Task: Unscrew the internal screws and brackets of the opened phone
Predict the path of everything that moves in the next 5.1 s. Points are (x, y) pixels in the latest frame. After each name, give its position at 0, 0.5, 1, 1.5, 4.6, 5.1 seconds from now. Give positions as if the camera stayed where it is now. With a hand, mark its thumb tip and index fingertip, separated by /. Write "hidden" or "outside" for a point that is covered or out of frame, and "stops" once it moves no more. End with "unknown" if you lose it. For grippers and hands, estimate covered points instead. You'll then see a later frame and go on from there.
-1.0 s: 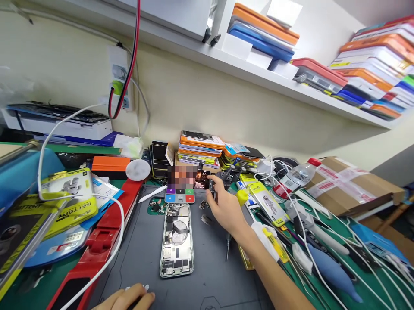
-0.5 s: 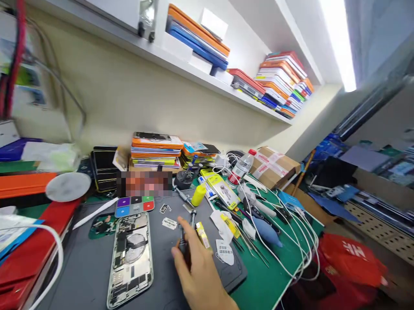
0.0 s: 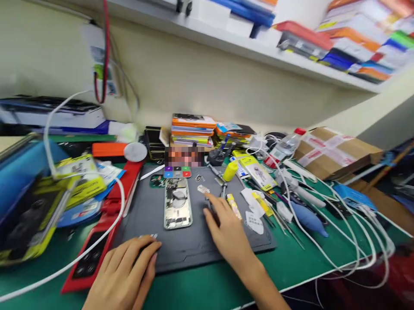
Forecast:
gray precision screwdriver: (210, 208) (221, 211) (213, 209) (184, 197) hidden (180, 199)
right hand: (210, 209)/(204, 194) (220, 205)/(227, 183) (211, 216)/(215, 192) (183, 203)/(182, 180) (189, 218)/(175, 204) (190, 203)/(177, 187)

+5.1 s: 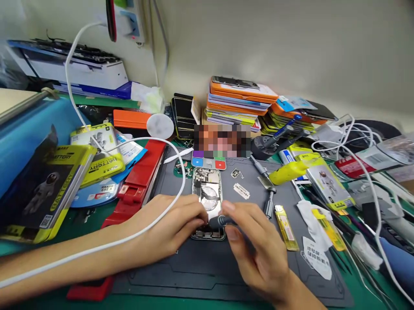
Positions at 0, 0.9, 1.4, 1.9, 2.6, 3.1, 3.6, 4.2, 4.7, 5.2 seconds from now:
gray precision screwdriver: (220, 221) (221, 221) (242, 215) (230, 225) (227, 225) (247, 217) (246, 219) (246, 221) (242, 222) (238, 223)
left hand: (201, 219)/(207, 221) (199, 217)/(204, 218) (196, 221)/(199, 226) (200, 215)/(196, 223) (201, 219)/(200, 221) (206, 225)/(207, 223) (209, 229)/(211, 228) (209, 253)/(205, 259) (202, 253)/(207, 256) (192, 255)/(193, 261)
right hand: (232, 225)/(220, 205) (231, 233)/(222, 203) (233, 224)/(247, 194) (231, 233)/(232, 208) (227, 239)/(225, 212) (243, 221)/(260, 189) unknown

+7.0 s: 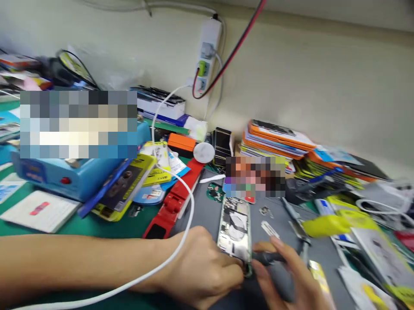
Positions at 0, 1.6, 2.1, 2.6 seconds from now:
gray precision screwdriver: (267, 257) (282, 248) (288, 254) hidden
left hand: (233, 286)/(227, 282) (242, 250)/(244, 253) (237, 245)/(245, 250) (251, 249)/(248, 250)
right hand: (271, 263)/(286, 239) (278, 249)/(301, 228) (271, 247)/(304, 228) unknown

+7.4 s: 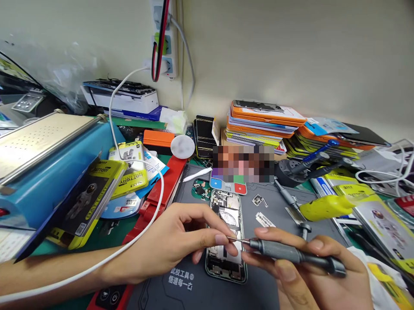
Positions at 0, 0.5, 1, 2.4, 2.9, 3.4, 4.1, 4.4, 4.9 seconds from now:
gray precision screwdriver: hidden (287, 228) hidden hidden hidden hidden (249, 279) (249, 265) (277, 245)
left hand: (233, 237)/(233, 239) (224, 212)/(222, 222) (211, 199)/(212, 213) (224, 208)/(218, 218) (228, 221)/(214, 231) (222, 200)/(208, 216) (231, 220)/(214, 223) (232, 237)/(226, 237) (229, 257)/(229, 251)

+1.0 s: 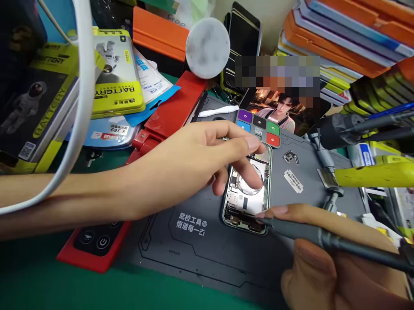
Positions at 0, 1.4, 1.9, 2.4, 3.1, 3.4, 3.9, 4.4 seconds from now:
gray precision screwdriver: hidden hidden hidden hidden (357, 279) (358, 257) (399, 229) (386, 230)
left hand: (267, 141)/(257, 163) (323, 156)/(270, 172) unknown

